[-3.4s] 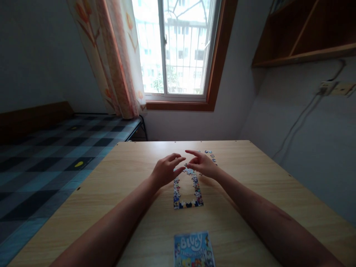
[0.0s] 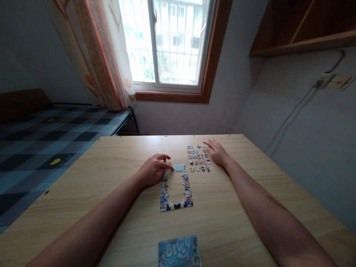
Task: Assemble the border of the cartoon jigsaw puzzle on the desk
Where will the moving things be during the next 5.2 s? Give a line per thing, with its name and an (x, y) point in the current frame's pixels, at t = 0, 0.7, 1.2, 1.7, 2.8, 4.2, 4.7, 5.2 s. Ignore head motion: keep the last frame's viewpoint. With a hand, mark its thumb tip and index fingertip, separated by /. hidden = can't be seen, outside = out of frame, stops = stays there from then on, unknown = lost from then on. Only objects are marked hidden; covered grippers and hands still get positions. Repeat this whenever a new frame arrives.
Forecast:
pale blue jigsaw piece: (203, 147) (211, 148) (215, 152) (168, 167) (168, 171) (173, 170) stops
left hand: (163, 167)/(174, 170) (153, 155)/(160, 151) (153, 155)/(160, 151) (167, 162)/(163, 152) (168, 166)/(164, 153) (173, 169)/(168, 155) (167, 161)/(166, 154) (171, 168)/(168, 156)
right hand: (208, 147)/(204, 142) (211, 149)/(212, 148) (213, 150)/(215, 150) (171, 166)/(170, 165) (170, 173)/(168, 172) (177, 171)/(174, 173) stops

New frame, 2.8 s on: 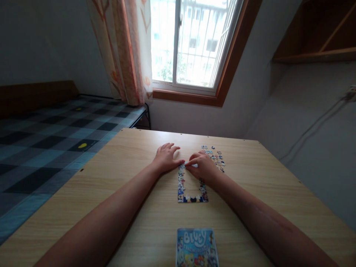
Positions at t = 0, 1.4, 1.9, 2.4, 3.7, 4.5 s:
left hand: (183, 161)/(180, 149) (188, 164)/(183, 151) (182, 157)/(181, 150) (186, 163)/(182, 152) (185, 158)/(180, 150) (167, 149)/(165, 147)
right hand: (185, 167)/(184, 167) (193, 167)/(189, 168) (193, 167)/(189, 168) (191, 167)/(190, 168) (241, 141)/(235, 144) (231, 164)/(224, 156)

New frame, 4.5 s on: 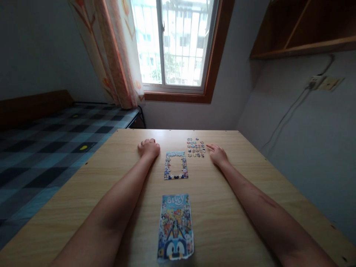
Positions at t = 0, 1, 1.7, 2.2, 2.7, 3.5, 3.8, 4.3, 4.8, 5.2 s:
right hand: (211, 151)/(207, 146) (211, 151)/(208, 144) (211, 151)/(208, 144) (214, 148)/(210, 140) (214, 147)/(211, 138) (215, 147)/(211, 138) (215, 146)/(212, 138) (214, 146)/(210, 138) (199, 138)/(197, 136) (193, 138)/(190, 137)

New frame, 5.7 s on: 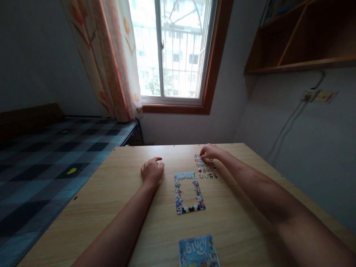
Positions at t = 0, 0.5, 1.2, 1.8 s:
multicolored jigsaw piece: (200, 159) (201, 159) (200, 160) (191, 162)
left hand: (160, 163)/(161, 160) (160, 164)/(161, 160) (160, 164)/(161, 160) (172, 162)/(174, 160)
right hand: (202, 158)/(200, 157) (200, 159)/(200, 159) (199, 163)/(201, 161) (192, 161)/(195, 162)

